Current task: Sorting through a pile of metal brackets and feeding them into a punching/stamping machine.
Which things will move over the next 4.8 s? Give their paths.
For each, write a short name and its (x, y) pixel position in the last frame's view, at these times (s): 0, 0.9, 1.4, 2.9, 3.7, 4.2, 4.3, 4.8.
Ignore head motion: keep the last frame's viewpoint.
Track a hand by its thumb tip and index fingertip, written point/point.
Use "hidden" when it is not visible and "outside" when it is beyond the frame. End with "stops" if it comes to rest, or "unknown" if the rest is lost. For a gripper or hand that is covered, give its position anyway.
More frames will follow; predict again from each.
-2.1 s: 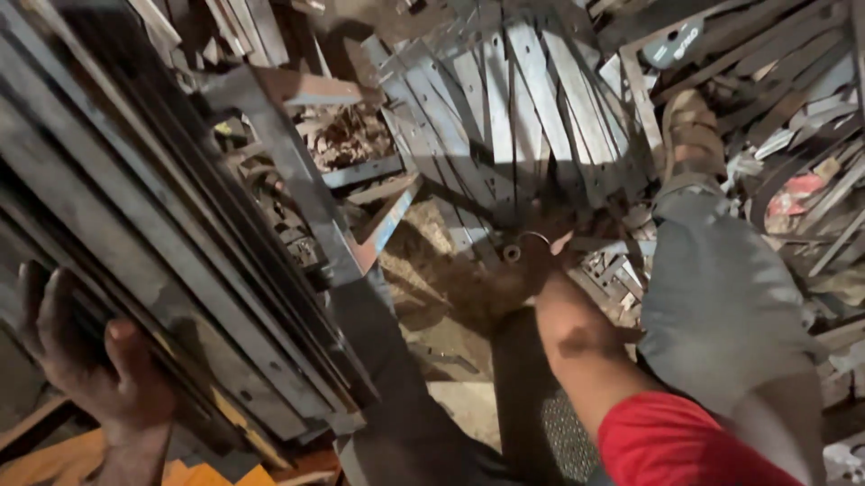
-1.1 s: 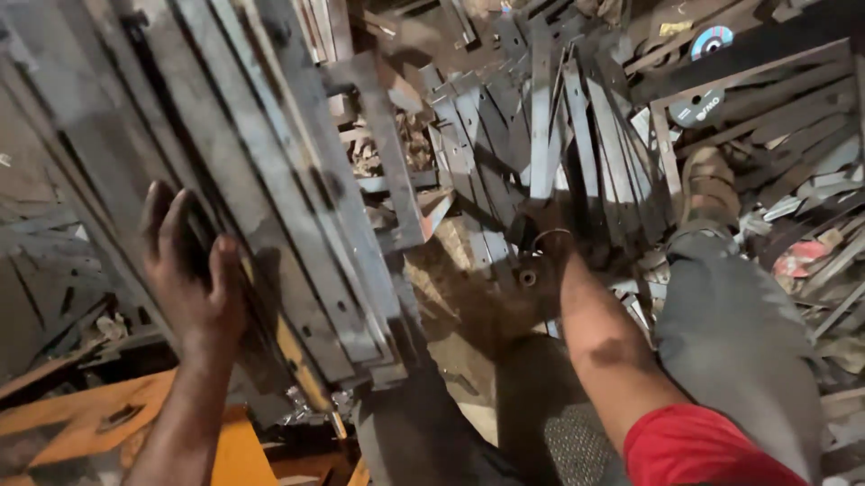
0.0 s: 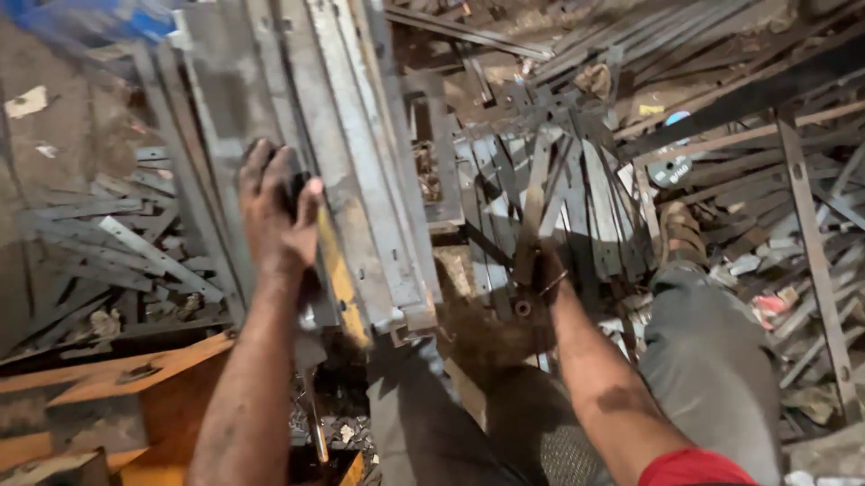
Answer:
bunch of flat steel brackets: (541, 205) (534, 200) (453, 141) (350, 188) hidden hidden hidden hidden
left hand: (312, 180)/(283, 149) (313, 196)/(279, 168) (287, 201)/(257, 169) (310, 192)/(255, 149) (313, 202)/(291, 162) (319, 199)/(286, 163) (316, 200)/(283, 164) (314, 196)/(267, 163)
right hand: (543, 238)/(520, 244) (538, 207)/(534, 213) (447, 244)/(460, 218) (510, 288)/(514, 288) (504, 243)/(546, 240) (508, 251)/(544, 239) (509, 248)/(543, 236) (517, 241)/(538, 234)

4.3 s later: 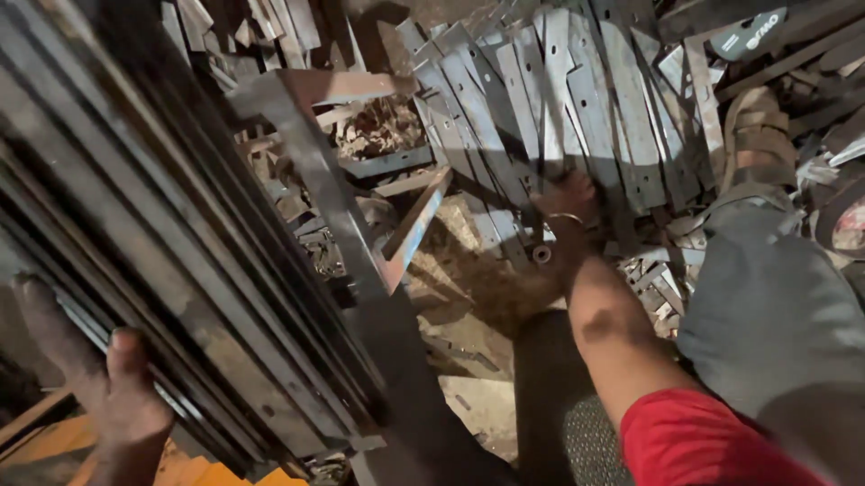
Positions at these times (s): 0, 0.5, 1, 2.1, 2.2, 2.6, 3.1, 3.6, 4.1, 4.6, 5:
bunch of flat steel brackets: (554, 105) (564, 96) (525, 171) (553, 125) (531, 129) (274, 165) (230, 177) (146, 194) stops
left hand: (132, 325)/(36, 285) (112, 336)/(7, 288) (116, 330)/(2, 283) (107, 363)/outside (106, 365)/outside (96, 369)/(11, 307) (138, 352)/(16, 295) (166, 276)/(48, 213) (158, 227)/(42, 177) (120, 234)/(121, 223) (59, 294)/outside
right hand: (533, 190)/(582, 167) (542, 184)/(574, 165) (521, 211)/(517, 198) (540, 212)/(524, 214) (520, 249)/(503, 243) (225, 402)/(302, 321) (247, 364)/(237, 310) (287, 475)/(308, 403) (595, 173)/(630, 172) (604, 165)/(641, 169) (539, 222)/(561, 215)

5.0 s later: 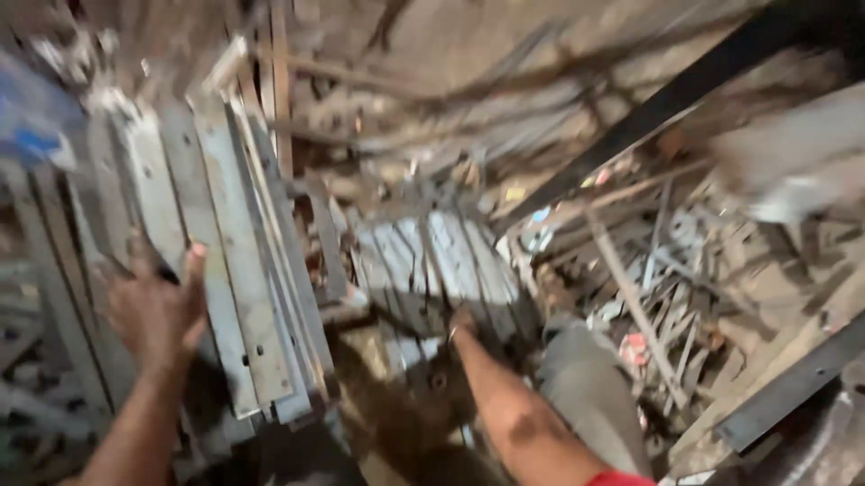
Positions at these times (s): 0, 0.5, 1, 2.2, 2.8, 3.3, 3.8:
left hand: (199, 249)/(124, 229) (162, 262)/(83, 251) (180, 284)/(105, 272) unknown
right hand: (447, 314)/(461, 311) (445, 241)/(451, 234) (595, 48)/(620, 20) outside (511, 46)/(561, 52) outside outside

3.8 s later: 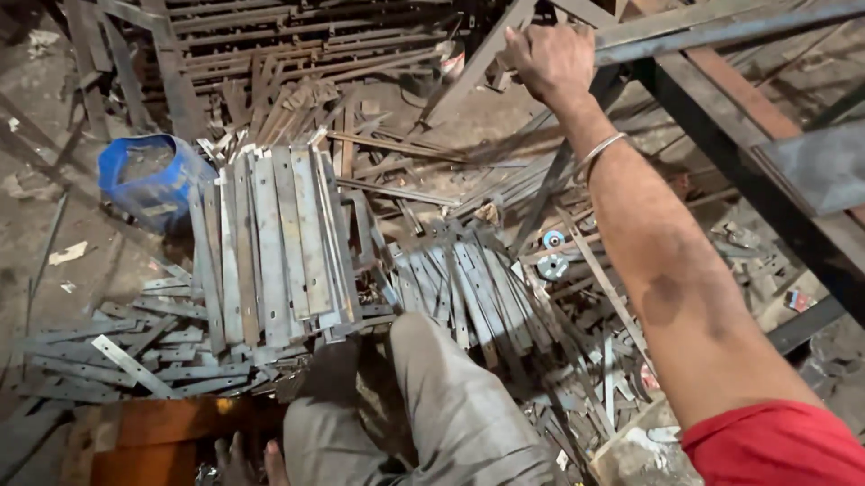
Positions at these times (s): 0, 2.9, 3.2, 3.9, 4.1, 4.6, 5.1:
grey steel bracket with holes: hidden hidden hidden hidden (261, 226) (274, 228) (221, 310)
left hand: (274, 443)/(238, 438) outside/(168, 457) outside outside outside/(41, 484) (308, 320)/(284, 323) (205, 381)/(196, 386)

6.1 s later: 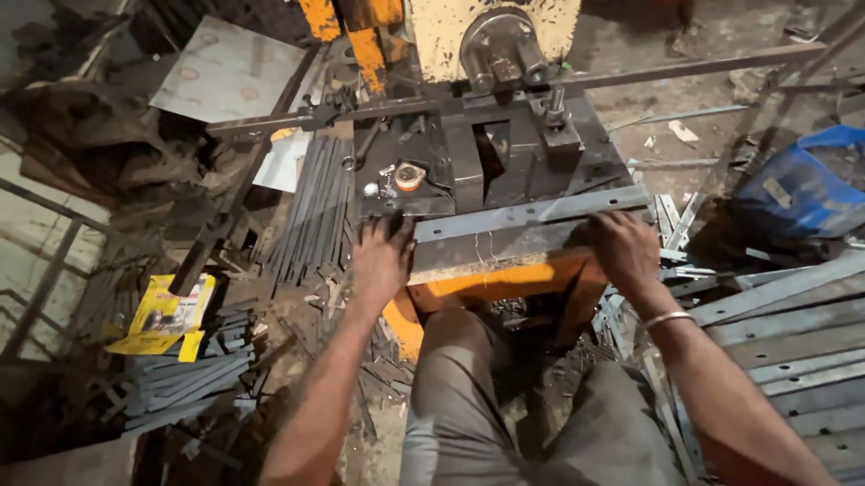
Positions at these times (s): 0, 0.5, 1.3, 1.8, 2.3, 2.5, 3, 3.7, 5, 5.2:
grey steel bracket with holes: (527, 213) (519, 218) (536, 229) (536, 229) (536, 229) (536, 229) (536, 229) hidden hidden hidden
brownish steel bracket with holes: (854, 353) (854, 353) (854, 353) (841, 350) (735, 344) (647, 318) (525, 202) (527, 208) (511, 240) (511, 240)
blue-grey steel bracket with holes: hidden hidden hidden hidden hidden hidden hidden hidden outside (852, 366)
left hand: (415, 248)/(415, 226) (423, 240)/(407, 222) (693, 376)/(684, 351) (720, 382)/(723, 379) (642, 354)/(643, 347) (557, 310)/(560, 302) (420, 217)/(430, 195) (440, 234)/(426, 211) (766, 403)/(731, 379) (746, 406)/(710, 383)
right hand: (586, 228)/(591, 217) (605, 219)/(608, 207) (826, 404)/(843, 400) (807, 412)/(828, 419) (764, 361)/(771, 318) (719, 342)/(719, 338) (604, 208)/(590, 185) (582, 211)/(601, 186) (828, 419)/(851, 413) (828, 421)/(852, 416)

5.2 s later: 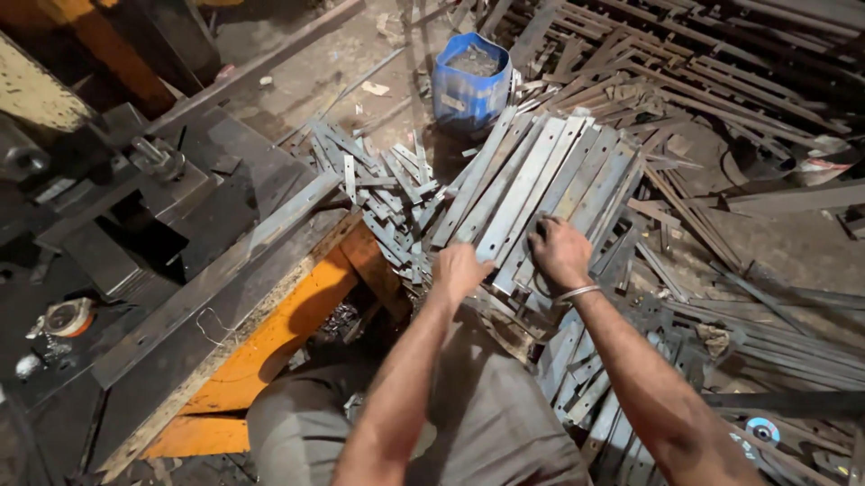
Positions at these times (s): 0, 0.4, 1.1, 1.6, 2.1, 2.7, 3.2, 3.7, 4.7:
blue-grey steel bracket with holes: (520, 190) (456, 253) (215, 208) (222, 228) (206, 268) stops
light grey steel bracket with holes: hidden (522, 176) (522, 176) (522, 176) (522, 176) (545, 185) (453, 244) (284, 257) (238, 220)
left hand: (493, 260)/(468, 260) (416, 304)/(402, 296) (65, 285)/(42, 298) (130, 299)/(98, 280) (318, 297)/(304, 274) (512, 256)/(492, 257) (411, 307)/(396, 296) (159, 327)/(165, 318) (156, 318)/(132, 303)
right hand: (532, 235)/(541, 222) (488, 247)/(481, 206) (267, 198)/(249, 162) (270, 205)/(276, 174) (370, 253)/(376, 221) (537, 219)/(545, 212) (487, 239)/(487, 195) (358, 231)/(352, 192) (308, 200)/(307, 176)

